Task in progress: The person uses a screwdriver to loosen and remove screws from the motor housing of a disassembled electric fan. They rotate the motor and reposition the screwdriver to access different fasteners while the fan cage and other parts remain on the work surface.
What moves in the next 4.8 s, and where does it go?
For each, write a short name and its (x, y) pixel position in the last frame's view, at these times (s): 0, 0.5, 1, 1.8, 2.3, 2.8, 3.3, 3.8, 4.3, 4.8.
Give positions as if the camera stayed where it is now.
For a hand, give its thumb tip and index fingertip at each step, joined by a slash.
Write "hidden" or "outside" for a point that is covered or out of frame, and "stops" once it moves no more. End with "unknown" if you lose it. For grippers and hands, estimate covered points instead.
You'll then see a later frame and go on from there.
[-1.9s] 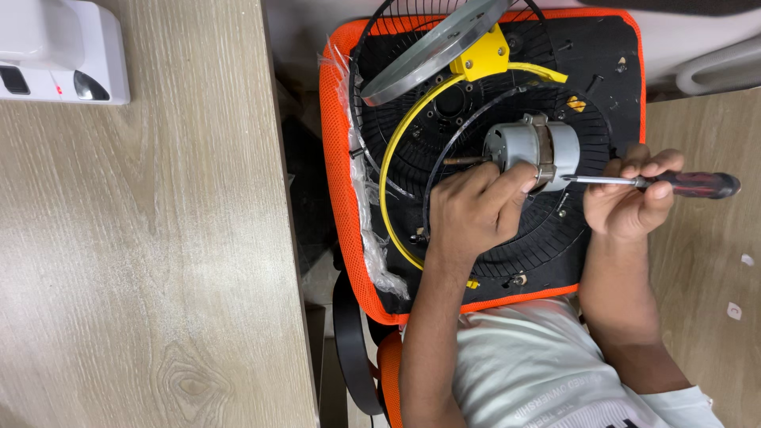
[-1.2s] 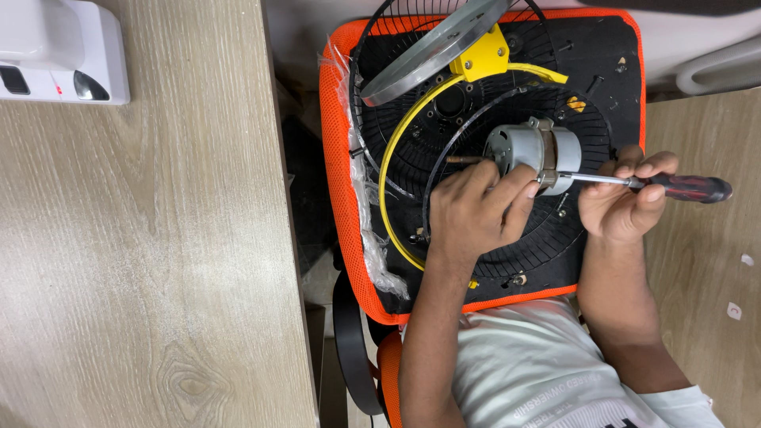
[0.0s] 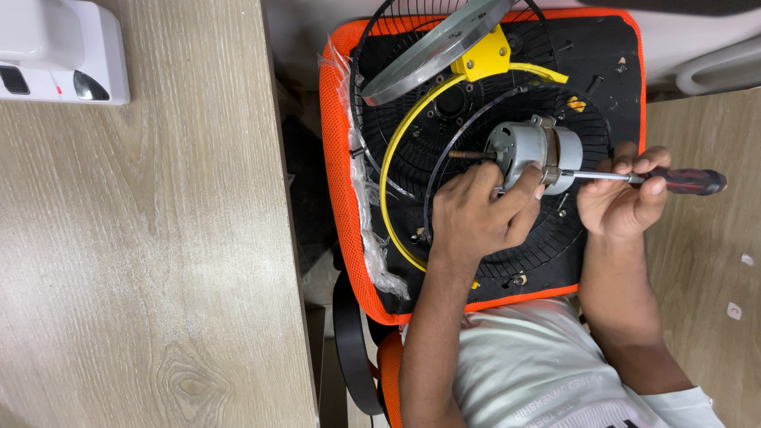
screwdriver with red and black handle: (643, 180) (644, 182) (644, 184) (639, 195) (639, 193) (635, 201) (640, 200) (637, 193) (634, 203) (635, 201)
left hand: (535, 190)/(538, 169) (536, 189)/(538, 169) (523, 190)/(532, 174) (524, 189)/(529, 177) (528, 188)/(546, 154) (521, 190)/(544, 159) (528, 190)/(545, 158) (527, 191)/(545, 159) (516, 189)/(540, 158) (554, 210)/(543, 161)
right hand: (660, 183)/(640, 175) (661, 186)/(641, 176) (654, 197)/(642, 175) (640, 210)/(642, 189) (643, 208)/(645, 181) (631, 214)/(643, 189) (628, 216)/(649, 196) (644, 208)/(644, 181) (624, 217)/(647, 202) (630, 218)/(645, 199)

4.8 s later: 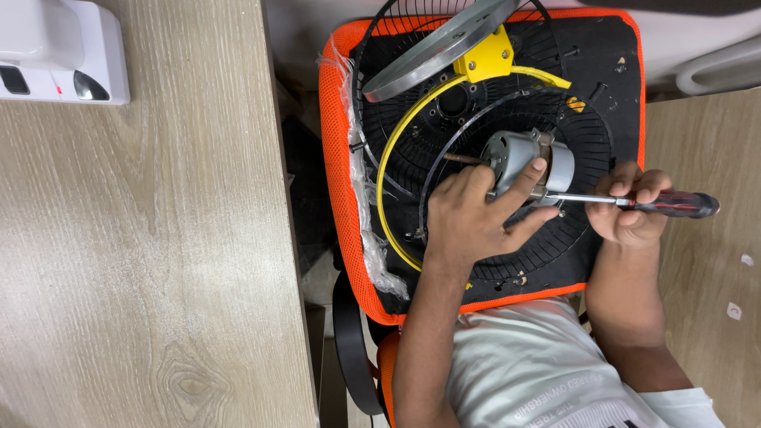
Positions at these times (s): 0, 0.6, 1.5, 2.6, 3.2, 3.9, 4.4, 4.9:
screwdriver with red and black handle: (635, 202) (639, 190) (634, 190) (639, 180) (640, 178) (640, 172) (640, 188) (633, 206)
left hand: (554, 211)/(543, 162) (543, 196)/(558, 190) (551, 203)/(534, 172) (529, 197)/(536, 176) (531, 192)/(527, 184) (532, 187)/(532, 165) (530, 205)/(554, 176) (519, 199)/(549, 172)
right hand: (631, 219)/(646, 200) (679, 206)/(667, 157) (623, 196)/(636, 167) (618, 195)/(623, 158) (622, 188)/(635, 152) (631, 180)/(634, 152) (627, 194)/(632, 167) (616, 220)/(609, 193)

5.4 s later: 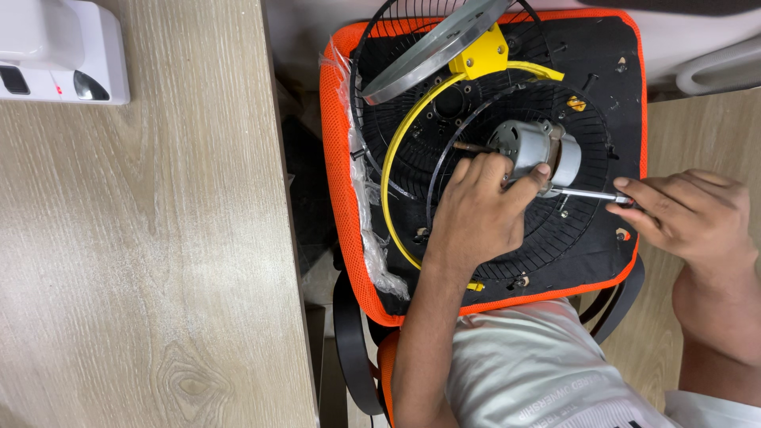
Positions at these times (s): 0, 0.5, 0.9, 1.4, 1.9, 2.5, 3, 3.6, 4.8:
screwdriver with red and black handle: (628, 200) (629, 202) (628, 203) (622, 209) (621, 213) (607, 175) (607, 172) (600, 164) (609, 166)
grey metal fan motor: (535, 156) (536, 156) (540, 155) (542, 155) (543, 155) (544, 159) (545, 157) (546, 153) (560, 149)
left hand: (521, 194)/(547, 169) (534, 189)/(543, 169) (536, 183)/(544, 171) (539, 183)/(548, 169) (555, 183)/(546, 172) (543, 200)/(558, 176) (541, 195)/(554, 179) (534, 187)/(541, 171) (551, 180)/(541, 168)
right hand: (611, 209)/(624, 185) (615, 219)/(606, 189) (613, 216)/(621, 187) (612, 226)/(608, 200) (613, 234)/(610, 204) (551, 202)/(589, 164) (556, 197)/(586, 138) (564, 186)/(584, 134) (569, 188)/(594, 122)

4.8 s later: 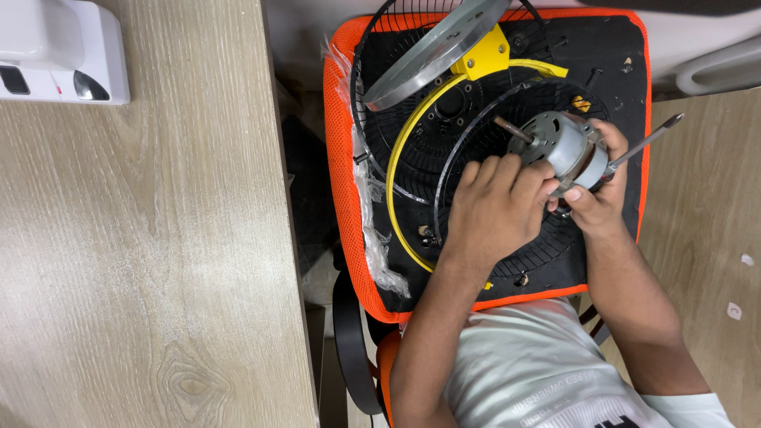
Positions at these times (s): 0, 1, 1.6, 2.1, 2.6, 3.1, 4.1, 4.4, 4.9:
screwdriver with red and black handle: (611, 168) (603, 192) (605, 186) (595, 183) (595, 183) (593, 181) (600, 186) (604, 192) (610, 189)
grey metal fan motor: (562, 151) (555, 167) (554, 167) (544, 163) (545, 166) (542, 165) (548, 167) (553, 170) (557, 167)
left hand: (553, 182)/(543, 170) (569, 194)/(540, 160) (542, 201)/(537, 145) (543, 191)/(523, 145) (554, 184)/(522, 152) (548, 181)/(516, 153) (558, 184)/(524, 152) (562, 189)/(531, 157) (565, 188)/(533, 153)
right hand: (571, 190)/(597, 124) (547, 208)/(591, 148) (551, 203)/(589, 142) (542, 200)/(574, 138) (544, 201)/(575, 143) (542, 200)/(569, 137) (546, 205)/(578, 143) (553, 210)/(585, 149) (560, 208)/(592, 145)

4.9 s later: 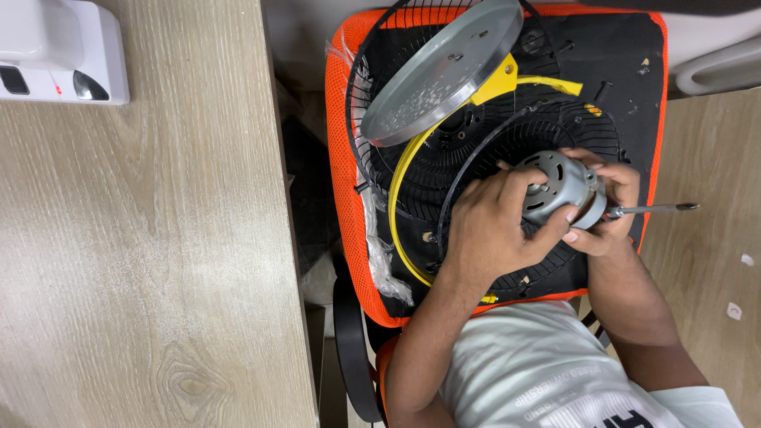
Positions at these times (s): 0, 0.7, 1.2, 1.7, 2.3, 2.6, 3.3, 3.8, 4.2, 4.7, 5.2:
screwdriver with red and black handle: (615, 213) (601, 211) (601, 205) (601, 210) (606, 198) (604, 197) (594, 186) (597, 174) (595, 168) (593, 168) (590, 177)
grey metal fan motor: (561, 190) (549, 190) (549, 189) (551, 187) (552, 184) (551, 181) (544, 175) stops
left hand: (569, 214)/(538, 177) (555, 209)/(528, 180) (542, 221)/(527, 173) (554, 218)/(533, 189) (538, 229)/(556, 211) (536, 221)/(551, 204) (536, 206)/(522, 154) (549, 191)/(525, 155) (554, 180)/(520, 165) (539, 192)/(553, 172) (542, 193)/(543, 183)
right hand: (564, 230)/(597, 168) (549, 225)/(581, 167) (551, 222)/(580, 165) (550, 224)/(582, 166) (559, 216)/(582, 158) (558, 217)/(580, 156) (552, 208)/(570, 145) (561, 199)/(570, 140) (569, 186)/(565, 132) (569, 186)/(565, 131) (556, 199)/(564, 133)

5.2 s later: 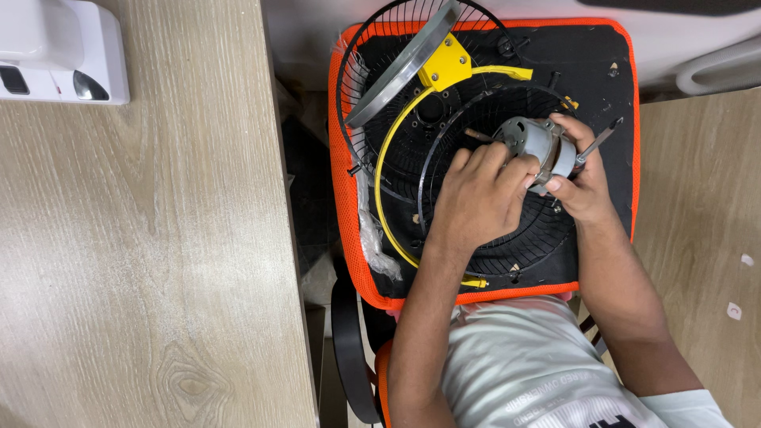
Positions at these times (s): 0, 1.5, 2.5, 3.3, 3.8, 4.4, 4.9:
screwdriver with red and black handle: (579, 160) (588, 212) (595, 205) (600, 205) (588, 192) (578, 187) (581, 191)
left hand: (531, 176)/(532, 166) (548, 191)/(525, 153) (520, 161)/(523, 146) (529, 165)/(541, 135) (524, 153)/(538, 131) (521, 156)/(536, 134) (525, 160)/(539, 135)
right hand: (546, 183)/(553, 117) (593, 205)/(562, 184) (586, 191)/(559, 193) (581, 200)/(557, 184) (577, 197)/(574, 173) (575, 190)/(571, 165) (588, 222)/(568, 162)

